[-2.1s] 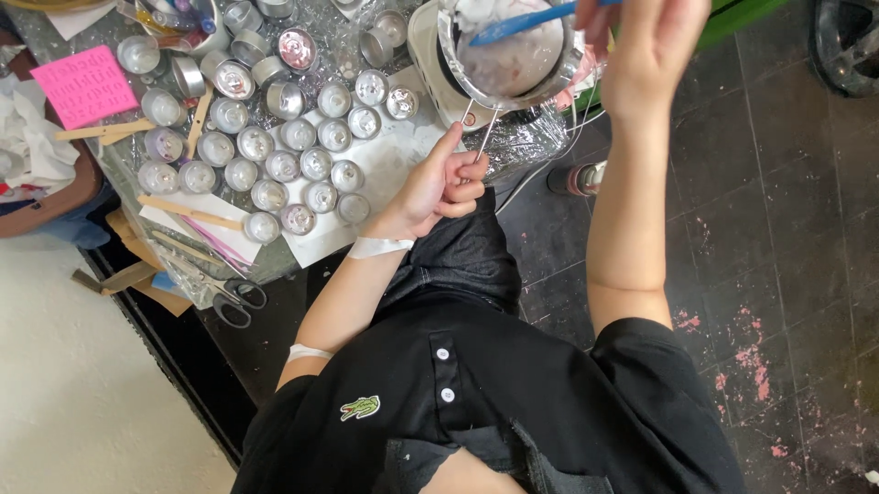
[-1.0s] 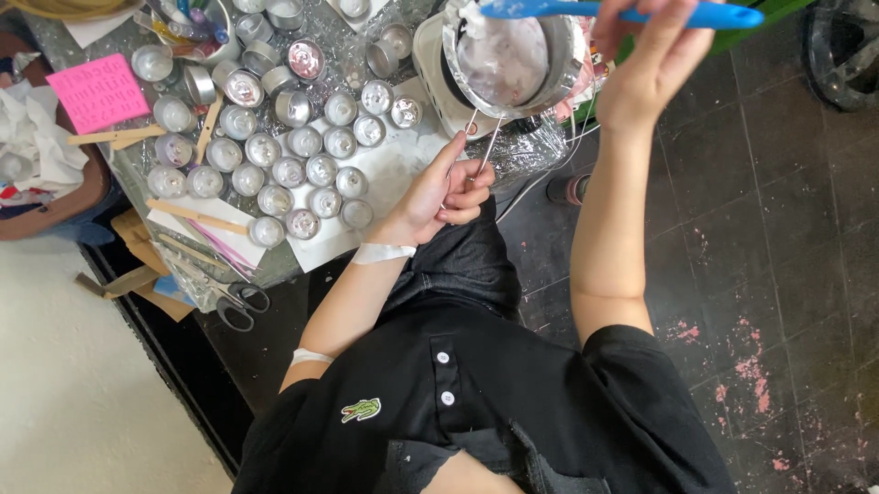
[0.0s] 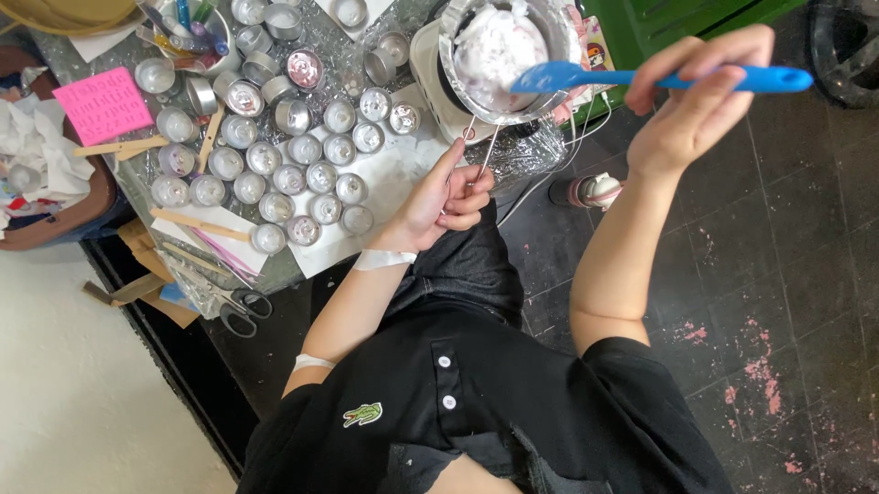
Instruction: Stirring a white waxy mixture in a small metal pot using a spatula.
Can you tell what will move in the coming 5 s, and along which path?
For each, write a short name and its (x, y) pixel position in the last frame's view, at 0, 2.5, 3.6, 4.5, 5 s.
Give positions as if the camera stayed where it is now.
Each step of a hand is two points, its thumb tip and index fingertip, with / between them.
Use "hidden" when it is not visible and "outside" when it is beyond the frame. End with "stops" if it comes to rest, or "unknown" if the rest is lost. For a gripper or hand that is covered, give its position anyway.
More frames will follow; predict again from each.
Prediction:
blue spatula: (659, 78) (544, 44) (615, 48) (566, 57) (542, 61)
right hand: (730, 75)/(694, 58) outside/(559, 30) outside/(640, 21) unknown

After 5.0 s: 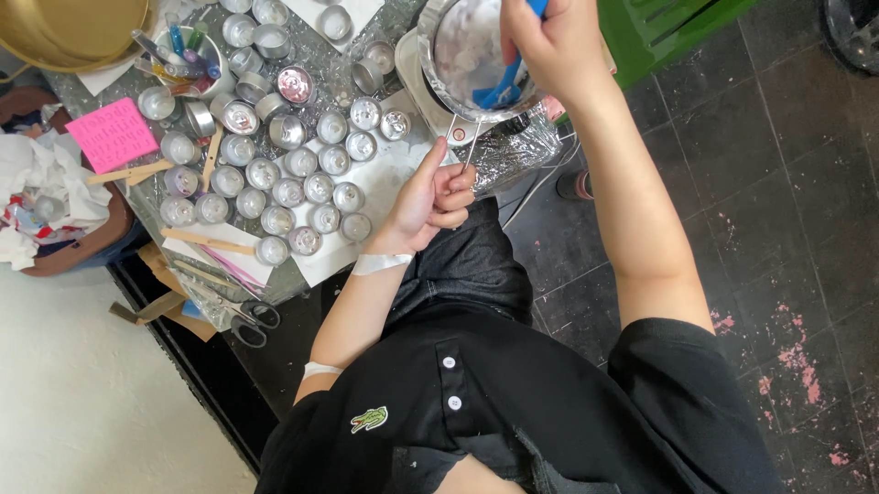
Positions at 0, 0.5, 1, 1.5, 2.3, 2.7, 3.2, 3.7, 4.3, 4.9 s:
blue spatula: (519, 52) (558, 51) (607, 81) (530, 47) (572, 71) (572, 47) (543, 49) (577, 91) (603, 80) (560, 101)
left hand: (439, 137)/(449, 186) (437, 143)/(457, 190) (443, 143)/(475, 173) (445, 148)/(472, 185) (445, 153)/(469, 189) (448, 157)/(472, 193) (448, 158)/(470, 195) (449, 155)/(471, 192) (449, 159)/(472, 195) (442, 162)/(461, 202)
right hand: outside/(509, 34) (573, 15)/(557, 51) (649, 67)/(641, 68) (555, 11)/(552, 19) (634, 50)/(618, 54) (599, 2)/(592, 16) outside/(569, 8) (597, 64)/(586, 78) (662, 54)/(632, 57) (611, 80)/(588, 82)

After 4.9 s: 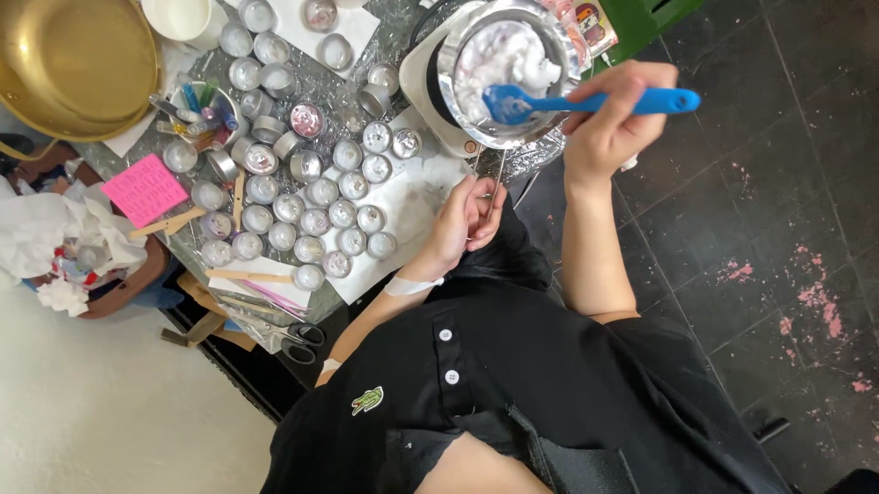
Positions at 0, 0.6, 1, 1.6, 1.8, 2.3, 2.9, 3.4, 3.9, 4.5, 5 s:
blue spatula: (588, 103) (571, 90) (580, 71) (586, 90) (590, 87) (595, 49) (557, 74) (558, 127) (606, 90) (553, 88) (614, 69)
right hand: (640, 78)/(615, 79) (610, 57)/(585, 69) (624, 54)/(599, 55) (635, 61)/(606, 75) (653, 58)/(622, 69) (744, 16)/(646, 46) (651, 40)/(597, 68) (660, 133)/(603, 133) (739, 71)/(654, 83) (641, 58)/(582, 89) (744, 62)/(658, 64)

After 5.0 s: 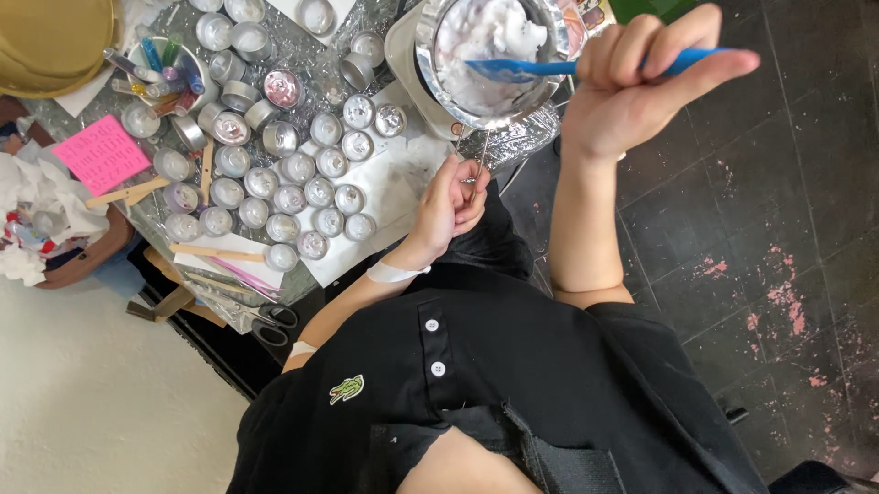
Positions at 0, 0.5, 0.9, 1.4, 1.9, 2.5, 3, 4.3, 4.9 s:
blue spatula: (604, 66) (525, 54) (559, 58) (620, 79) (526, 61) (576, 56) (520, 49) (629, 58) (593, 64)
right hand: (737, 73)/(650, 65) (612, 31)/(555, 58) (650, 36)/(584, 66) (743, 69)/(668, 73) (567, 31)/(534, 63) (707, 7)/(640, 45) outside/(560, 16) (755, 110)/(676, 71) (702, 103)/(631, 67)

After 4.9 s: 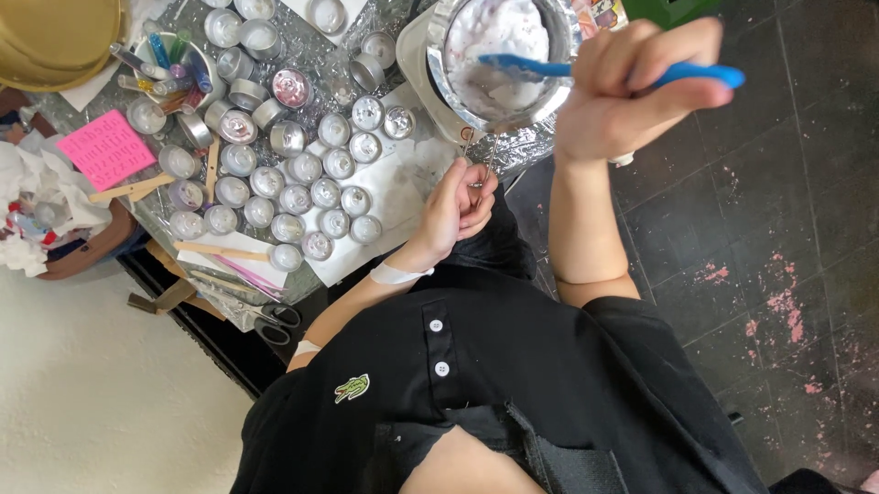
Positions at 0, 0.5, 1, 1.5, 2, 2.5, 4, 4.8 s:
blue spatula: (607, 71) (647, 74) (624, 68) (568, 83) (589, 69) (534, 51) (538, 79) (544, 92)
right hand: (718, 114)/(646, 75) (778, 102)/(701, 72) (742, 84)/(672, 63) (649, 107)/(597, 83) (691, 78)/(620, 58) (618, 39)/(560, 52) (595, 88)/(550, 80) (585, 89)/(574, 92)

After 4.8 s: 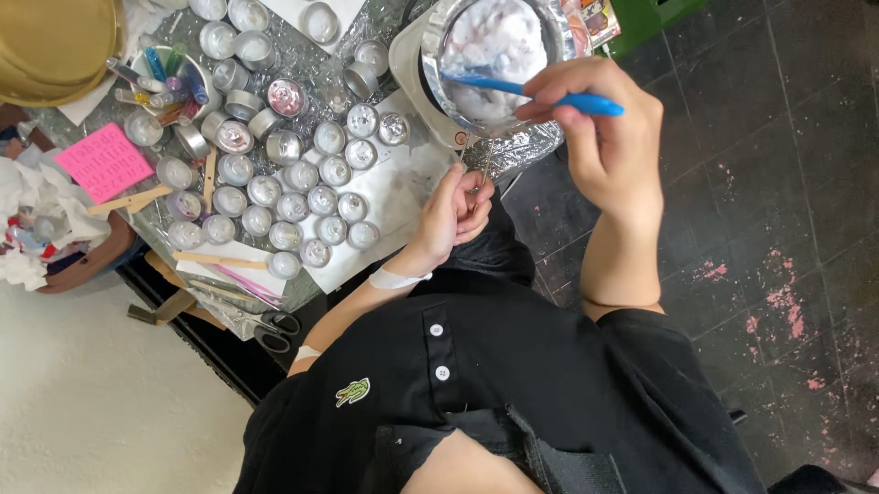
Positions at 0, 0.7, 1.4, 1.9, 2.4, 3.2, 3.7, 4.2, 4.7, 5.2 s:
blue spatula: (530, 92) (562, 91) (558, 102) (560, 86) (545, 65) (541, 86) (531, 101) (504, 46) (595, 88) (528, 93)
right hand: (570, 88)/(559, 91) (606, 105)/(583, 85) (601, 99)/(577, 82) (589, 76)/(564, 69) (583, 39)/(558, 48) (583, 72)/(563, 68) (575, 101)/(557, 88) (516, 13)/(511, 36) (651, 83)/(618, 66) (560, 123)/(546, 106)

